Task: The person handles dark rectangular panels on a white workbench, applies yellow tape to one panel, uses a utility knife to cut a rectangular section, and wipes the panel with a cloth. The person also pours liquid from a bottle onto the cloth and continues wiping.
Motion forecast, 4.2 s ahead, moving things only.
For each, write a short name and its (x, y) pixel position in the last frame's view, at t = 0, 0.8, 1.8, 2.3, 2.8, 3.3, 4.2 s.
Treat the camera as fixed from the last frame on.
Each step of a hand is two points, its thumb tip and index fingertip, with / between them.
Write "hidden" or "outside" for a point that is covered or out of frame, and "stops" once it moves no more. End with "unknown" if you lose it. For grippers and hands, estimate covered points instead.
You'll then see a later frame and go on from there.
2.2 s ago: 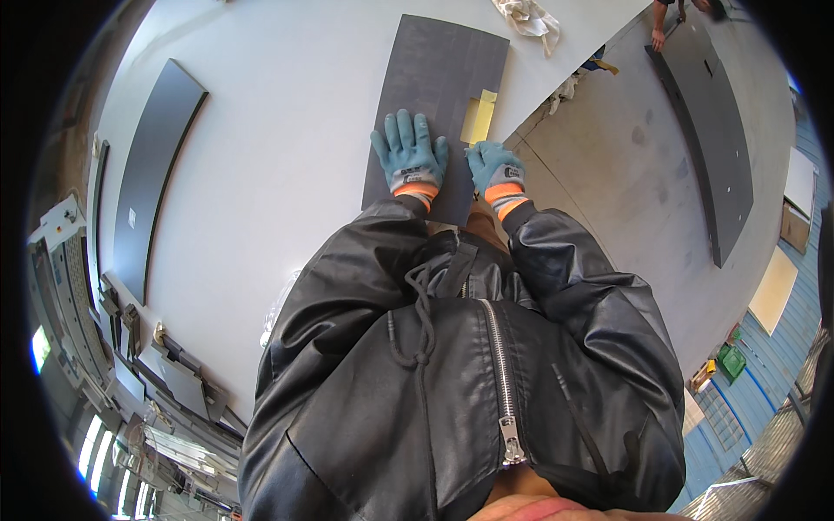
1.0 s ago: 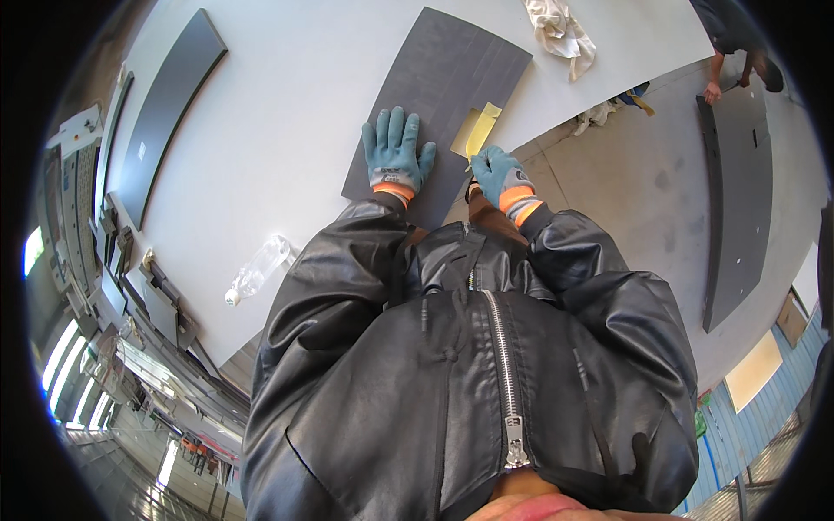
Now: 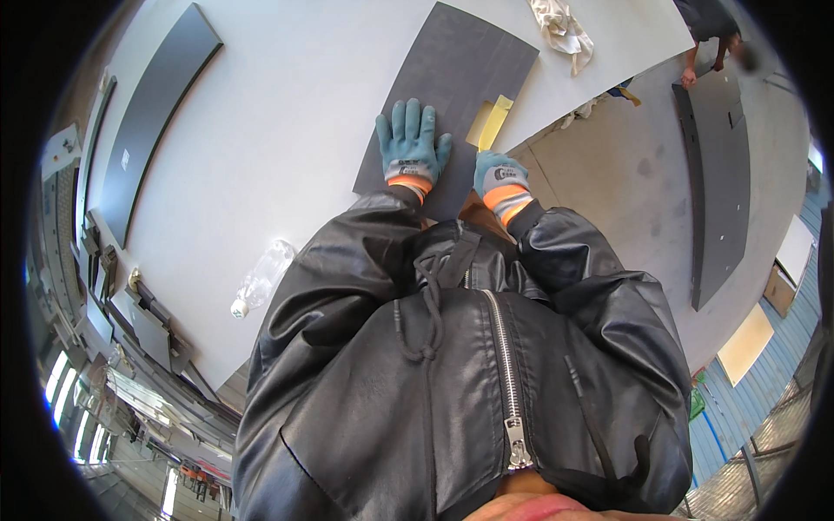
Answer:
right hand: (482, 169)/(484, 166) (510, 149)/(520, 144) (487, 157)/(493, 156) (476, 161)/(486, 154) (488, 150)/(496, 149) (490, 154)/(494, 153) (526, 123)/(527, 124)

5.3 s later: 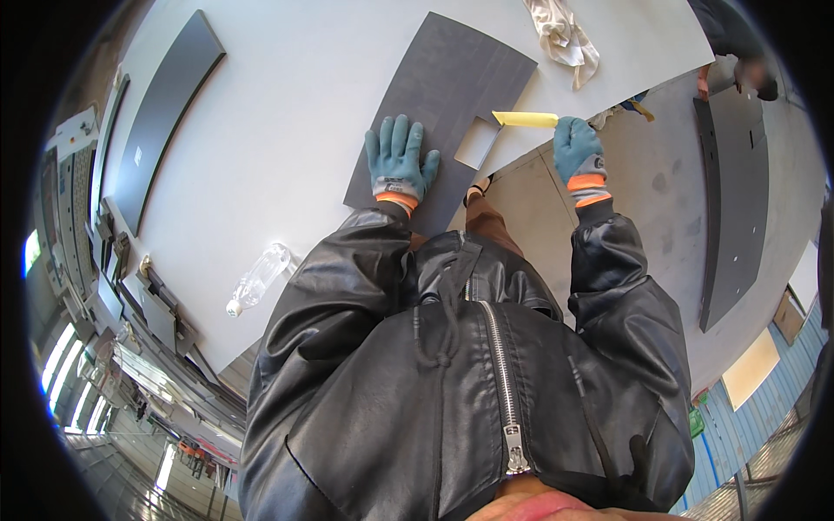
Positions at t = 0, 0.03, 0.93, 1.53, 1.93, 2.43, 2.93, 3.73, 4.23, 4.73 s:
dark panel with rectangular notch: (440, 109) (440, 109) (442, 118) (441, 117) (438, 120) (461, 91) stops
yellow tape strip: (526, 120) (526, 120) (573, 117) (550, 127) (546, 128) (557, 120) (586, 126) (630, 133) (628, 119) (632, 95)
small yellow tape scrap: hidden hidden (498, 114) (495, 117) (493, 113) (542, 94) hidden hidden hidden hidden
left hand: (433, 154)/(419, 127) (433, 154)/(419, 127) (434, 143)/(425, 122) (482, 111)/(492, 106) (484, 107)/(488, 102) (536, 101)/(531, 97) (579, 135)/(588, 131) (618, 152)/(627, 142) (624, 137)/(632, 127) (630, 107)/(627, 104)
right hand: (559, 122)/(561, 127) (560, 121)/(562, 127) (592, 142)/(586, 143) (566, 145)/(560, 148) (563, 144)/(555, 150) (567, 140)/(564, 141) (591, 137)/(579, 135) (650, 143)/(627, 127) (638, 133)/(633, 114) (716, 182)/(705, 164)

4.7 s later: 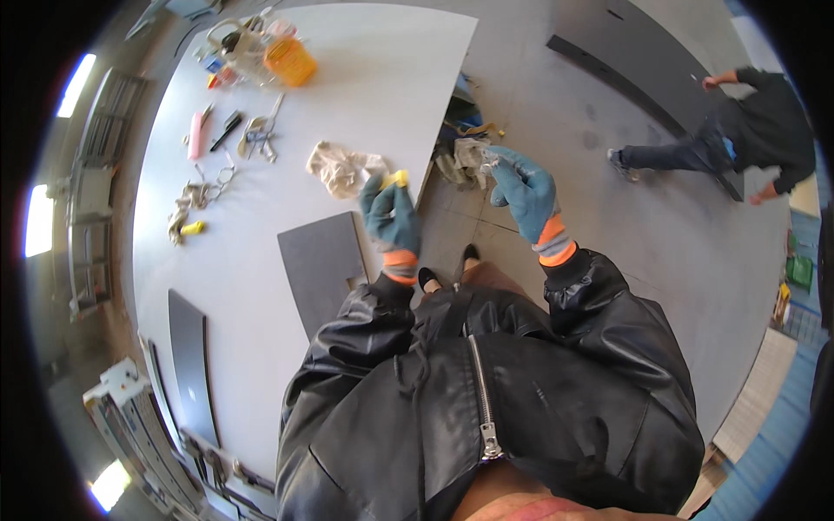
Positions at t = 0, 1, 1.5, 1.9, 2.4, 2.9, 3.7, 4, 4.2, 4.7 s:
yellow tape strip: (396, 178) (559, 121) (563, 122) (548, 132) (558, 135) (568, 123) (536, 145) (529, 142) stops
left hand: (402, 188)/(402, 187) (561, 138)/(566, 124) (570, 140)/(571, 125) (553, 147)/(546, 134) (560, 155)/(552, 137) (549, 146)/(556, 136) (533, 147)/(536, 158) (521, 134)/(533, 145) (517, 135)/(522, 145) (528, 139)/(511, 124)
right hand: (496, 162)/(485, 154) (575, 117)/(565, 122) (571, 120)/(561, 125) (561, 129)/(552, 134) (570, 132)/(558, 135) (584, 130)/(576, 136) (540, 150)/(547, 152) (533, 156)/(536, 148) (539, 152)/(537, 142) (535, 147)/(534, 136)

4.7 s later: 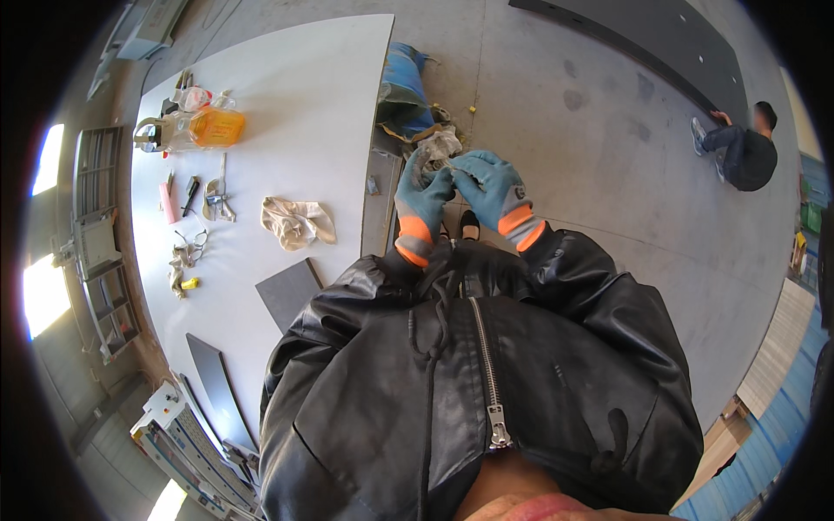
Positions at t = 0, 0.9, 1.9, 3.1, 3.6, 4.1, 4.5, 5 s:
dark panel with rectangular notch: (293, 297) (293, 297) (293, 297) (293, 297) (293, 297) (293, 297) (293, 297) (300, 340)
yellow tape strip: (451, 169) hidden hidden (451, 201) (408, 212) hidden hidden hidden
off-white cloth: (297, 223) (297, 223) (297, 223) (297, 223) (297, 223) (297, 223) (297, 223) (282, 202)
left hand: (447, 168)/(432, 148) (455, 183)/(455, 179) (458, 159)/(450, 151) (374, 238)/(374, 234) (364, 274)/(368, 269) (368, 260)/(376, 257) (370, 316)/(375, 314) (371, 364)/(380, 363)
right hand: (456, 176)/(456, 161) (467, 188)/(463, 180) (470, 165)/(470, 167) (447, 197)/(444, 197) (402, 204)/(410, 211) (407, 206)/(408, 213) (356, 222)/(355, 215) (287, 217)/(269, 206)

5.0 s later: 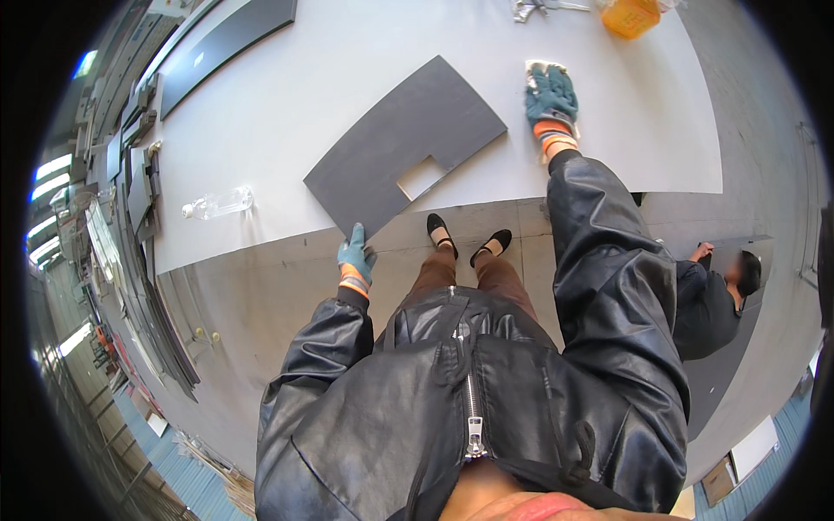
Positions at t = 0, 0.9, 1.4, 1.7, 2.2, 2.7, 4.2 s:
dark panel with rectangular notch: (403, 146) (365, 161) (377, 156) (365, 154) (370, 163) (347, 170) (381, 152)
off-white cloth: (545, 81) (385, 125) (318, 183) (342, 164) (309, 260) (348, 222) (456, 122)
left hand: (360, 225)/(361, 232) (373, 231)/(375, 230) (380, 238)/(378, 235) (376, 235)/(379, 235) (375, 249)/(379, 239) (314, 247)/(368, 230) (354, 225)/(364, 225)
right hand: (529, 88)/(537, 65) (402, 143)/(385, 125) (340, 198)/(322, 191) (352, 161)/(337, 143) (327, 249)/(306, 246) (372, 244)/(348, 242) (460, 154)/(455, 128)

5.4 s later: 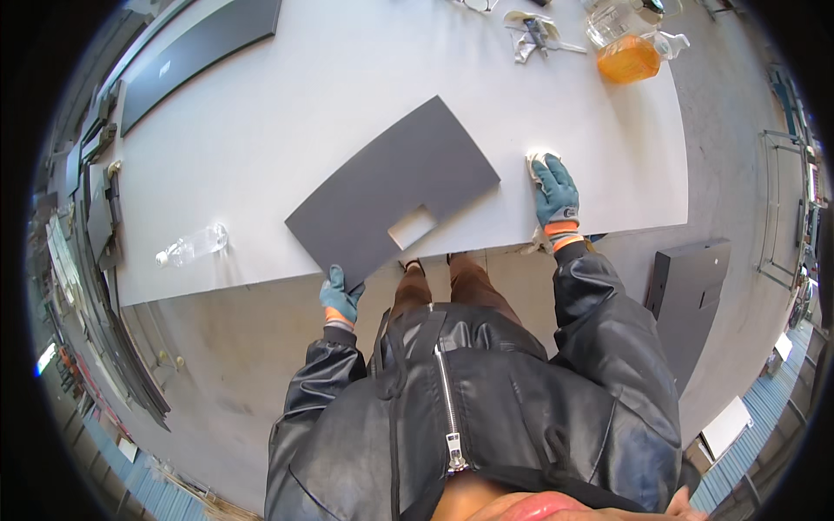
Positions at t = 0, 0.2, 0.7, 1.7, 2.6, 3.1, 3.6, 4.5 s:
dark panel with rectangular notch: (390, 193) (389, 194) (366, 219) (376, 215) (377, 222) (376, 224) stops
off-white cloth: (541, 168) (551, 151) (553, 189) stops
yellow utility knife: hidden outside outside outside (409, 279) (421, 307) (395, 318) (389, 309)
left hand: (336, 262)/(340, 261) (332, 267)/(337, 267) (304, 280)/(294, 290) (353, 187)/(327, 180) (363, 188)/(348, 174) (358, 209)/(339, 188) (374, 279)/(366, 269) (376, 281)/(369, 277)
right hand: (542, 182)/(534, 160) (541, 173)/(543, 151) (515, 106)/(520, 93) (380, 8)/(389, 2) (435, 279)/(426, 260) (432, 301)/(428, 297) (402, 313)/(416, 298) (395, 307)/(410, 288)

